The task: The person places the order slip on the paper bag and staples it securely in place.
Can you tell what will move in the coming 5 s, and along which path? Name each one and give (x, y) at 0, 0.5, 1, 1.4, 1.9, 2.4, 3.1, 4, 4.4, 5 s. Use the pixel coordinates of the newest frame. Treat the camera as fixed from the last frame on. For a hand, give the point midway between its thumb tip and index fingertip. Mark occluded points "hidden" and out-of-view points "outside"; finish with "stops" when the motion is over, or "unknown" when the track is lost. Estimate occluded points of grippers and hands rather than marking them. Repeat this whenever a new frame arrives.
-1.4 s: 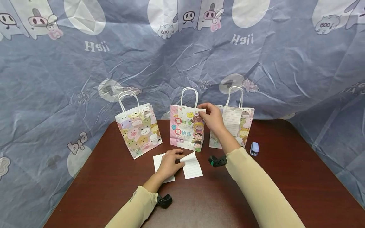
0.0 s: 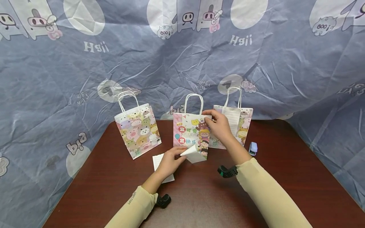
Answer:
pink cartoon birthday paper bag: (192, 136) (194, 139) (198, 143) (199, 145) (198, 145) (198, 145) (198, 144) stops
white lined order slip: (194, 155) (196, 148) (199, 131) (199, 129) (197, 131) (197, 136) (198, 136) (200, 137) stops
left hand: (192, 154) (194, 148) (195, 133) (195, 128) (194, 127) (197, 129) (195, 121) (198, 126) stops
right hand: (207, 115) (211, 118) (214, 122) (215, 123) (209, 125) (210, 124) (210, 124) (211, 124) (213, 123) (239, 120)

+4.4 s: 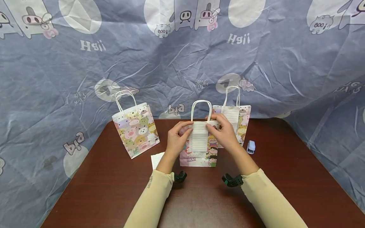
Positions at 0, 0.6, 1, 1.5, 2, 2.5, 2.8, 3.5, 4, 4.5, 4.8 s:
small light blue stapler: (251, 147) (251, 147) (251, 147) (251, 147) (251, 147) (251, 147) (251, 147) (251, 149) (255, 144) (257, 140) (257, 135)
right hand: (211, 122) (237, 119) (259, 123) (260, 129) (259, 136) (255, 141) (254, 143) (254, 144) (259, 139) (261, 135) (262, 131)

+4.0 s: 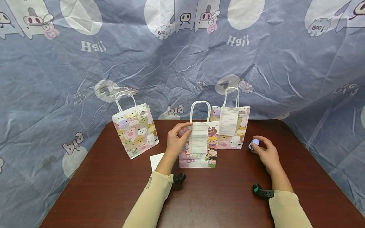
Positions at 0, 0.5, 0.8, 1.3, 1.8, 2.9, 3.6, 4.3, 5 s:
small light blue stapler: (254, 144) (256, 140) (256, 136) (256, 130) (253, 126) (219, 122) (203, 121) (199, 121) (197, 120)
right hand: (258, 140) (260, 136) (261, 132) (261, 130) (256, 125) (223, 123) (207, 121) (203, 122) (200, 123)

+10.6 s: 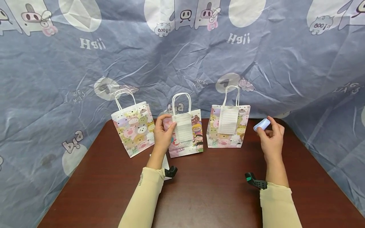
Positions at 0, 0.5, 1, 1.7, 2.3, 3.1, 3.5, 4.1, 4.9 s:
pink cartoon birthday paper bag: (184, 134) (185, 130) (186, 129) stops
white lined order slip: (184, 128) (185, 124) (186, 123) (187, 121) stops
small light blue stapler: (262, 125) (257, 134) (254, 141) (253, 145) stops
left hand: (177, 120) (180, 115) (181, 113) (183, 112) (181, 111) (170, 113) (166, 118) (168, 137) (165, 157)
right hand: (268, 122) (263, 130) (260, 136) (259, 140) stops

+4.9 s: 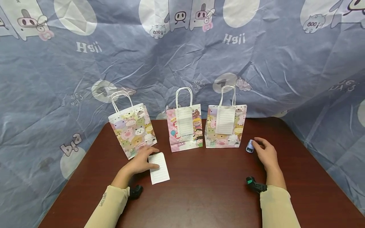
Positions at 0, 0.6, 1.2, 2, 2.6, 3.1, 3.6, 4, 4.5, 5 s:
left hand: (163, 159) (160, 163) (160, 163) (160, 164) (160, 165) (160, 165) (160, 166) (159, 165) stops
right hand: (259, 139) (263, 136) (265, 116) (208, 104) (167, 110) (154, 107) (150, 106) (149, 105) (147, 106) (145, 113)

